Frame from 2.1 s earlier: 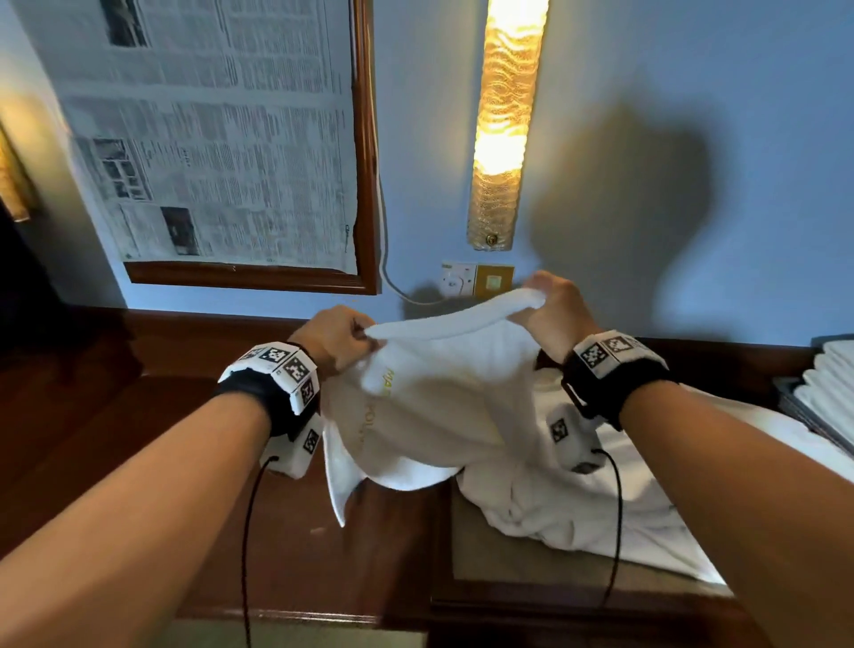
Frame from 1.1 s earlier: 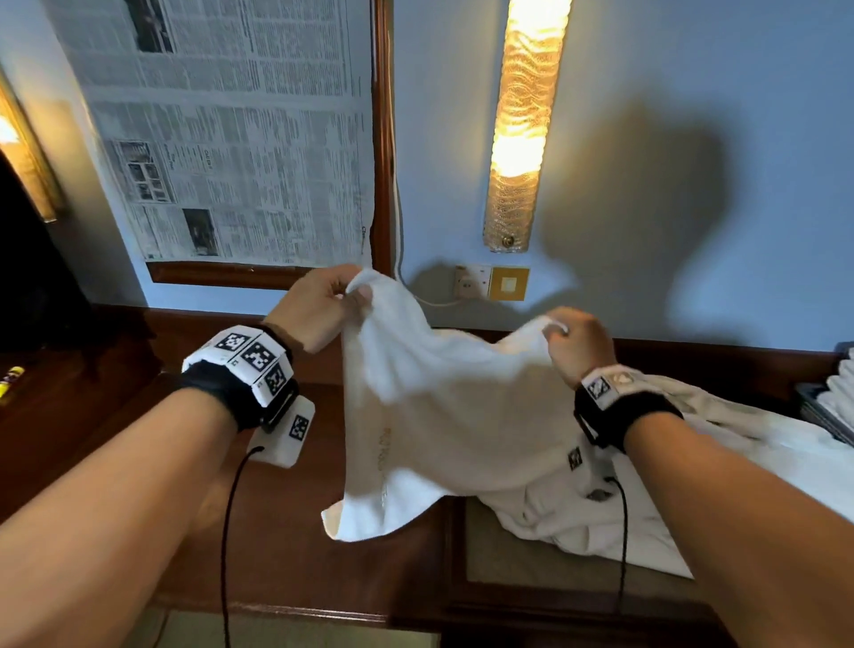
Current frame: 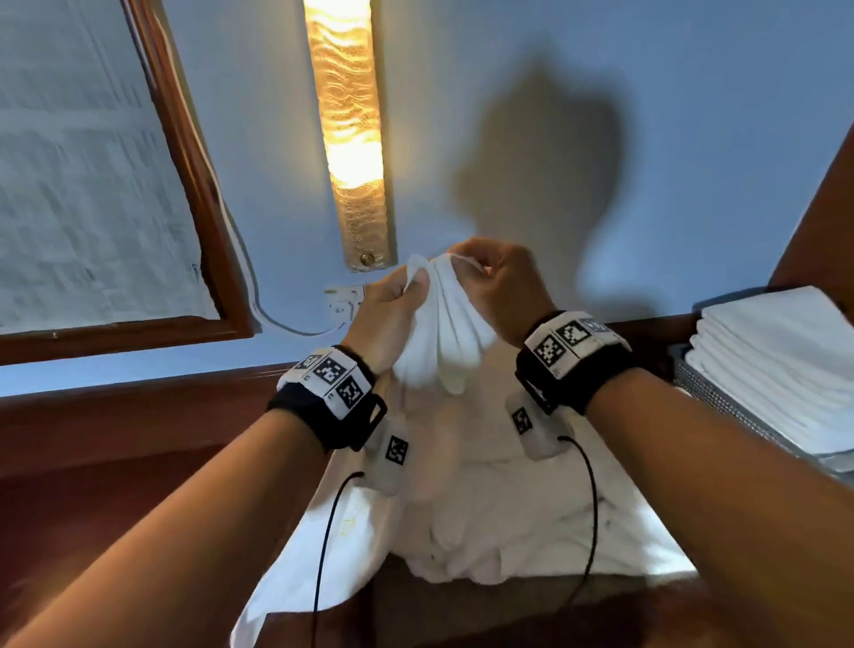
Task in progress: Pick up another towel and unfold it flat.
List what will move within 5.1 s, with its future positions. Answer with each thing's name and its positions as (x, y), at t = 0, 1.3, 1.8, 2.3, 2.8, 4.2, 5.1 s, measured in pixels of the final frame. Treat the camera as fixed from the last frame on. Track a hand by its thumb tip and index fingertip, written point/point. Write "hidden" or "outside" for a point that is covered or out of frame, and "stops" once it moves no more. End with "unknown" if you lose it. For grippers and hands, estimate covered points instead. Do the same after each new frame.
white towel with gold hotel lettering: (447, 414) outside outside outside outside hidden outside
left hand: (424, 270)/(443, 287) (3, 303)/(12, 396) outside outside unknown
right hand: (447, 258)/(447, 276) (235, 489)/(254, 508) (177, 474)/(151, 471) (259, 534)/(304, 544) (304, 450)/(302, 480) unknown

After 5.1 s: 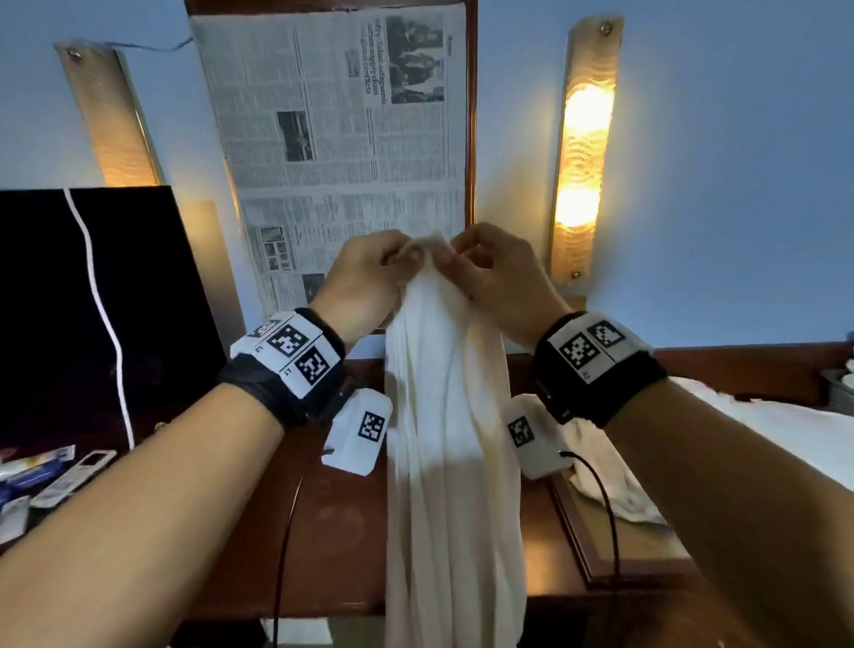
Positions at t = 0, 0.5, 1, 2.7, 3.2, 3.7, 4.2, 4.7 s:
white towel with gold hotel lettering: (451, 468) (401, 494) (356, 531) (290, 546) (339, 515) (389, 500) (437, 536) (438, 518)
left hand: (413, 249)/(407, 278) (323, 299)/(331, 311) (295, 340)/(303, 350) (241, 331)/(230, 345) (366, 359)/(369, 365) (349, 398)/(354, 408) (398, 429)/(399, 450) (402, 435)/(403, 437)
right hand: (438, 252)/(450, 267) (519, 521)/(524, 523) (549, 548)/(548, 557) (574, 614)/(570, 612) (363, 361)/(369, 367) (379, 283)/(375, 289) (475, 324)/(475, 325) (437, 364)/(434, 371)

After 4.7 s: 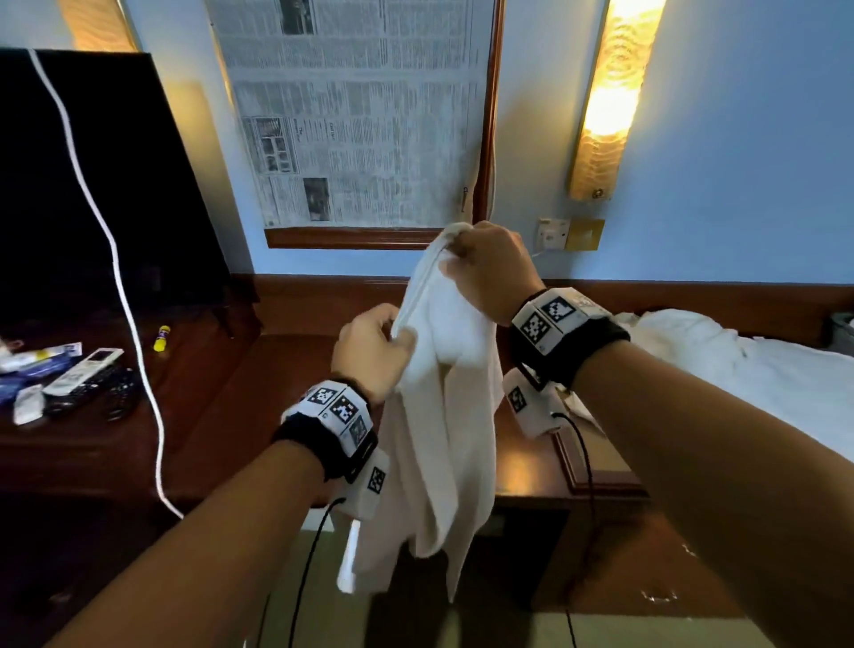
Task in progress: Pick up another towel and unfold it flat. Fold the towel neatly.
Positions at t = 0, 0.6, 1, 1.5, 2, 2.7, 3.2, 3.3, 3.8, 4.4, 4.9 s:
white towel with gold hotel lettering: (440, 408) (445, 379) (411, 370) (361, 415) (339, 515) (345, 476) (374, 384) (375, 375) (390, 413) (386, 403) (384, 398)
left hand: (408, 328)/(408, 332) (397, 437)/(385, 449) (264, 351)/(262, 357) (215, 316)/(223, 313) (158, 418)/(158, 421) (157, 397)/(177, 396) (237, 310)/(244, 308) (253, 302)/(261, 298) (340, 404)/(330, 385) (338, 415)/(325, 400) (336, 427)/(326, 407)
right hand: (449, 257)/(445, 265) (455, 187)/(454, 186) (508, 217)/(510, 215) (489, 317)/(490, 316) (555, 455)/(558, 454) (574, 408)/(573, 400) (522, 309)/(521, 300) (517, 307)/(515, 299) (467, 408)/(478, 393) (456, 417)/(468, 404) (448, 427)/(463, 411)

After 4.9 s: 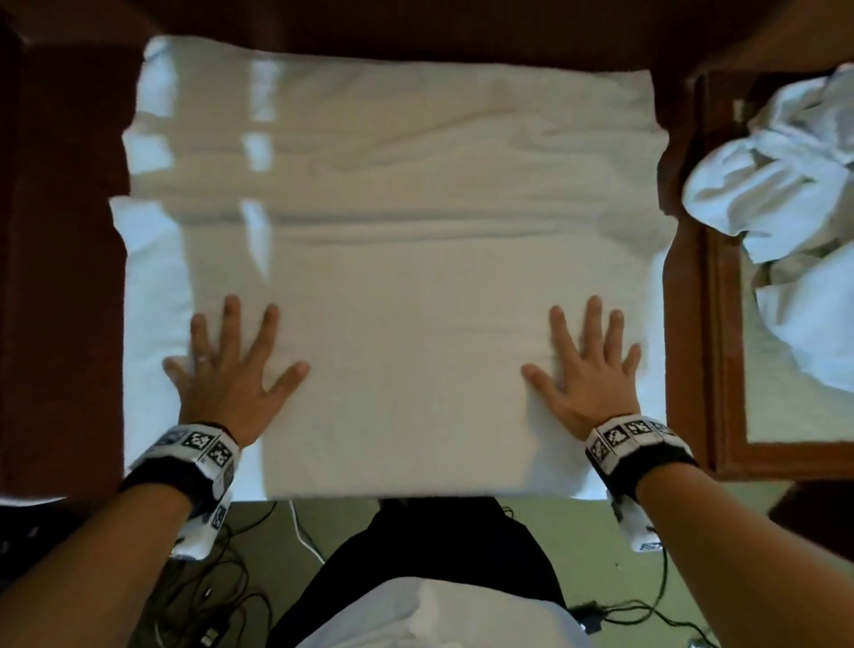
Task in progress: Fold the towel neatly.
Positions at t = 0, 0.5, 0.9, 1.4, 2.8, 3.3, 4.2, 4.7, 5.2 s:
white towel with gold hotel lettering: (394, 287) (396, 286) (381, 292) (380, 306) (390, 297) (393, 335) (395, 294) (398, 264) (392, 312)
left hand: (305, 365)/(271, 308) (314, 368)/(277, 309) (304, 359)/(265, 303) (331, 446)/(302, 387) (325, 510)/(291, 405) (204, 535)/(221, 490) (119, 296)/(122, 314) (262, 362)/(239, 313) (354, 430)/(332, 366)
right hand: (529, 366)/(555, 312) (526, 366)/(553, 314) (532, 368)/(557, 321) (632, 420)/(648, 414) (497, 489)/(515, 398) (596, 497)/(587, 474) (661, 309)/(631, 295) (535, 342)/(555, 293) (401, 430)/(409, 371)

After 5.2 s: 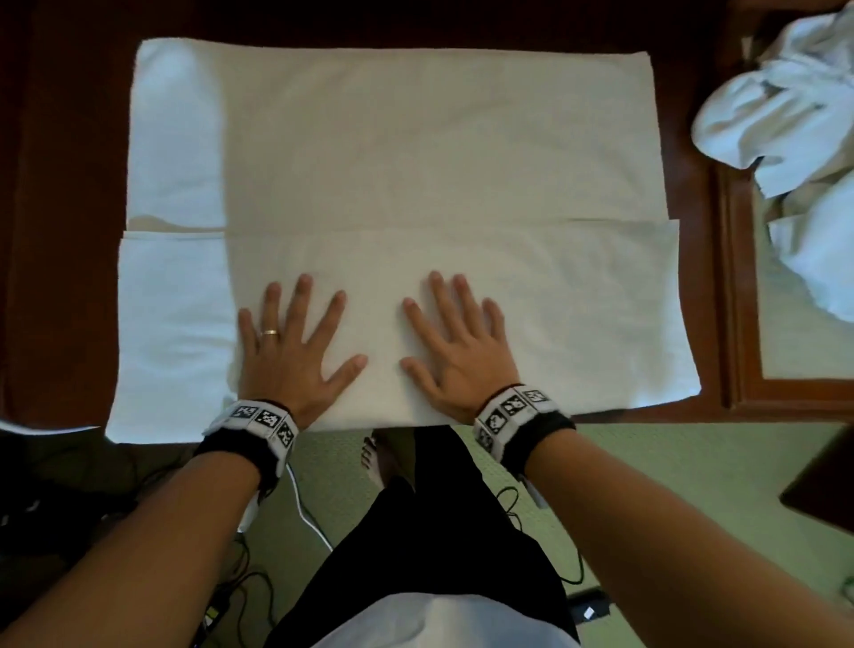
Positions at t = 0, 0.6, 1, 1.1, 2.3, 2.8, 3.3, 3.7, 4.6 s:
white towel with gold hotel lettering: (400, 240) (403, 240) (409, 237) (400, 238) (406, 258) (412, 209) (414, 308) (402, 307) (412, 310)
left hand: (361, 361)/(339, 300) (370, 363)/(361, 297) (237, 299)/(193, 248) (285, 342)/(262, 282) (272, 117)/(272, 53) (242, 37)/(222, 9) (208, 283)/(187, 274) (270, 414)/(278, 346) (154, 422)/(184, 364)
right hand: (409, 360)/(417, 303) (480, 315)/(493, 261) (467, 316)/(480, 260) (472, 320)/(488, 263) (562, 115)/(558, 80) (596, 20)/(595, 12) (638, 239)/(645, 224) (609, 387)/(590, 319) (524, 405)/(498, 366)

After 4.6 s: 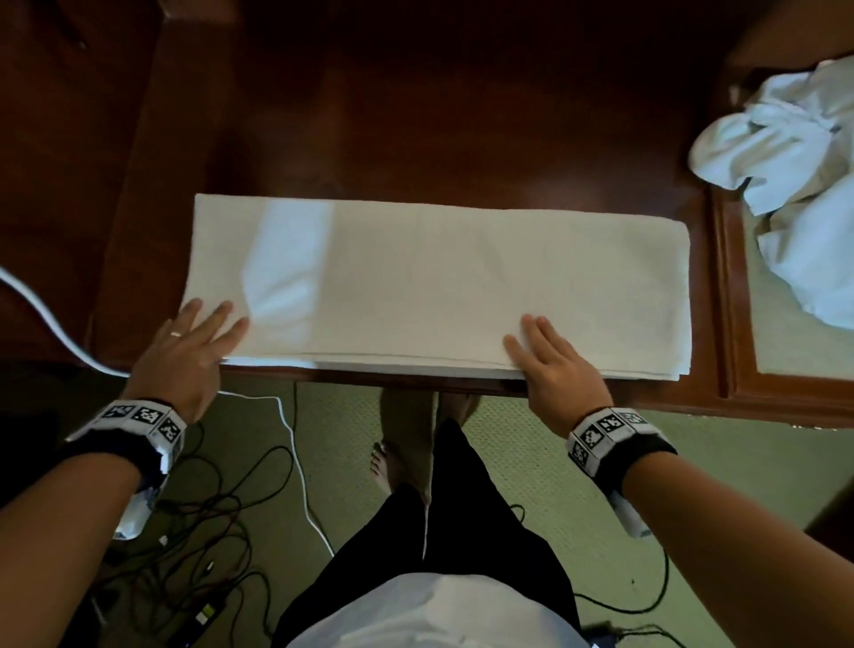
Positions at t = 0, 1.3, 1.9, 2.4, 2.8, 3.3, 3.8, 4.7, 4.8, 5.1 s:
white towel with gold hotel lettering: (440, 287) (389, 290) (417, 277) (519, 163) (480, 222) (486, 232) (478, 237) (482, 241) stops
left hand: (210, 367)/(241, 320) (380, 314)/(355, 266) (369, 316)/(348, 268) (402, 307)/(402, 295) (335, 238)/(342, 218) (369, 289)/(391, 272) (356, 292)/(369, 284) (465, 196)/(473, 153) (483, 202)/(499, 154) (467, 200)/(473, 145)
right hand: (535, 380)/(513, 344) (645, 323)/(652, 309) (642, 242)/(657, 239) outside (460, 327)/(448, 290) (501, 348)/(495, 327) (488, 379)/(491, 361) (523, 239)/(554, 212) (507, 214)/(538, 180) (534, 240)/(575, 218)

